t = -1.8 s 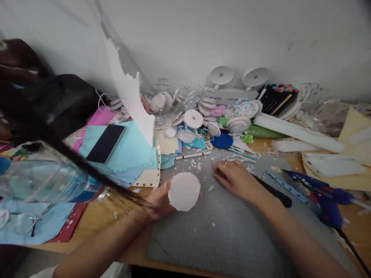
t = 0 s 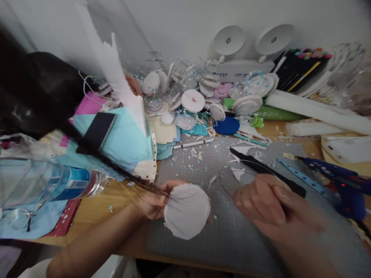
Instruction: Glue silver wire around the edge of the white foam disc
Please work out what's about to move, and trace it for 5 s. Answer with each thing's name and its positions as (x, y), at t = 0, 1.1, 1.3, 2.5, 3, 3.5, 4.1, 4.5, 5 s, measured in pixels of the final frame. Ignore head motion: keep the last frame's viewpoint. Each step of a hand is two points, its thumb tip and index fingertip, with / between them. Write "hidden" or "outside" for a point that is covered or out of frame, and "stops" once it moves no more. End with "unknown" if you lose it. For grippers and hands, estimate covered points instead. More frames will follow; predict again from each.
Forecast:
white foam disc: (187, 211) (175, 197) (174, 195) hidden (185, 200) (184, 198) (182, 185) (184, 186) (185, 189)
thin curved silver wire: (243, 166) (234, 160) (234, 158) (271, 189) (264, 214) (251, 192) (240, 175) (243, 180) (243, 182)
left hand: (159, 202)/(191, 189) (149, 183)/(186, 179) (148, 183)/(186, 178) unknown
right hand: (277, 189)/(279, 221) (229, 161)/(227, 174) (232, 159)/(226, 169) (278, 207)/(271, 221) (266, 237)/(260, 259) unknown

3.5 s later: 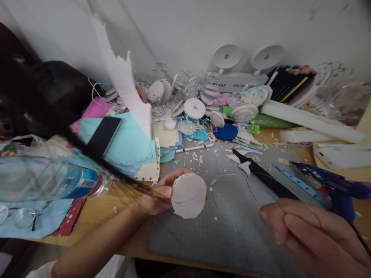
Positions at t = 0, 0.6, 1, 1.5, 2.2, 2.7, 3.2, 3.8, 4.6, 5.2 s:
white foam disc: (189, 195) (186, 184) (189, 185) (189, 188) (191, 188) (196, 187) (194, 189) (185, 184) (194, 183) (195, 182)
thin curved silver wire: (248, 191) (239, 176) (242, 180) (241, 182) (239, 184) (235, 196) (229, 208) (240, 170) (230, 191) (222, 204)
left hand: (172, 192)/(195, 176) (170, 185)/(192, 171) (172, 185)/(194, 171) (173, 184)/(196, 173) (175, 188)/(195, 172) (189, 200)/(199, 171) (182, 201)/(198, 174) (170, 175)/(200, 171) (184, 186)/(197, 170) (191, 197)/(196, 167)

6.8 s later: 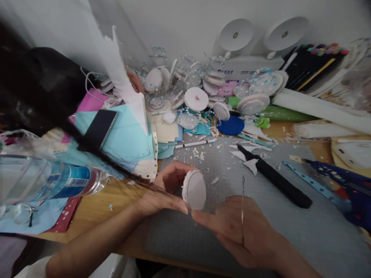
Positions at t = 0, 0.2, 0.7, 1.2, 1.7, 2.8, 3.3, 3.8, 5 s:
white foam disc: (195, 191) (193, 191) (193, 191) (194, 191) (195, 191) (195, 196) (191, 181) (189, 177) (193, 203)
thin curved silver wire: (216, 223) (217, 224) (214, 223) (215, 222) (219, 222) (216, 224) (219, 208) (197, 206) (189, 224)
left hand: (185, 217)/(192, 172) (184, 215)/(191, 172) (186, 214)/(192, 172) (186, 209)/(192, 174) (187, 202)/(193, 176) (188, 210)/(197, 178) (181, 188)/(193, 165) (178, 175)/(201, 174) (194, 199)/(193, 189)

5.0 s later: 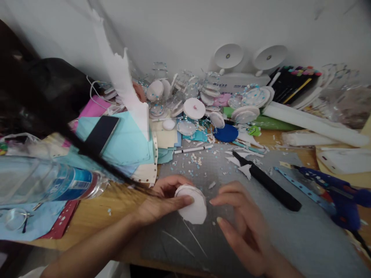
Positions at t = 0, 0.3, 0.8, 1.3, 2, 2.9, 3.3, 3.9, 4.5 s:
white foam disc: (192, 205) (192, 205) (190, 200) (190, 195) (187, 199) (185, 199) (185, 201) (189, 204) (200, 201)
thin curved silver wire: (188, 224) (189, 224) (186, 219) (183, 210) (178, 214) (175, 216) (173, 219) (181, 223) (190, 217)
left hand: (192, 200)/(192, 191) (192, 203)/(193, 193) (193, 194)/(192, 187) (193, 187)/(193, 184) (196, 195)/(191, 190) (195, 196)/(189, 189) (195, 202)/(188, 193) (198, 208)/(193, 197) (188, 198)/(191, 183)
right hand: (222, 218)/(213, 208) (222, 217)/(210, 207) (215, 216)/(204, 200) (207, 207)/(198, 192) (205, 212)/(194, 208) (204, 215)/(192, 209) (205, 207)/(206, 216) (203, 210)/(210, 225) (213, 205)/(224, 222)

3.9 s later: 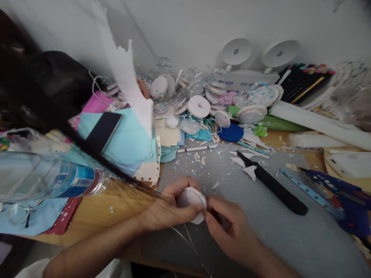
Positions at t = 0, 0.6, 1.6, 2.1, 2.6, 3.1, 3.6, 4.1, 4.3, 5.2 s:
white foam disc: (192, 205) (205, 203) (200, 212) (198, 213) (202, 212) (204, 205) (200, 206) (199, 209) stops
thin curved silver wire: (184, 224) (195, 219) (189, 227) (189, 228) (196, 228) (201, 227) (193, 228) (202, 248) (204, 247) (213, 261)
left hand: (203, 209)/(197, 198) (193, 200)/(197, 184) (197, 199)/(200, 193) (187, 193)/(193, 193) (175, 171)/(178, 181) (195, 195)/(186, 203) (191, 196)/(185, 204) (193, 201)/(184, 209) (192, 201)/(184, 209) (192, 204)/(182, 210)
right hand: (207, 211)/(214, 227) (218, 206)/(230, 225) (212, 212)/(224, 227) (210, 215)/(222, 230) (216, 209)/(232, 226) (218, 201)/(228, 221) (218, 202)/(220, 219) (218, 208)/(217, 214) (219, 209)/(217, 214) (209, 208)/(219, 219)

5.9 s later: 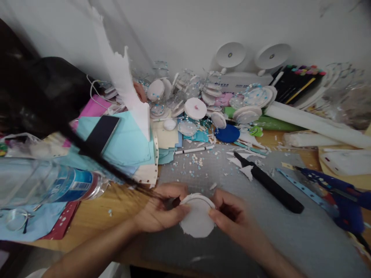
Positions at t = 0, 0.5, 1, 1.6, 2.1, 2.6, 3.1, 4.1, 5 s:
white foam disc: (197, 215) (196, 216) (197, 222) (191, 222) (192, 223) (190, 224) (200, 208) (193, 190) (189, 178)
thin curved silver wire: (198, 198) (191, 236) (196, 248) (209, 261) (189, 255) (194, 270) (182, 231) (182, 223) (195, 193)
left hand: (191, 206)/(179, 213) (189, 204)/(177, 211) (193, 207)/(177, 216) (191, 215)/(178, 221) (189, 208)/(181, 215) (192, 208)/(177, 218) (188, 203)/(187, 216) (182, 185)/(178, 197) (180, 177)/(177, 190)
right hand: (206, 207)/(221, 218) (210, 207)/(217, 223) (201, 217)/(203, 218) (201, 213)/(196, 206) (198, 212)/(193, 206) (199, 213)/(196, 214) (209, 199)/(209, 203) (235, 187)/(225, 192) unknown

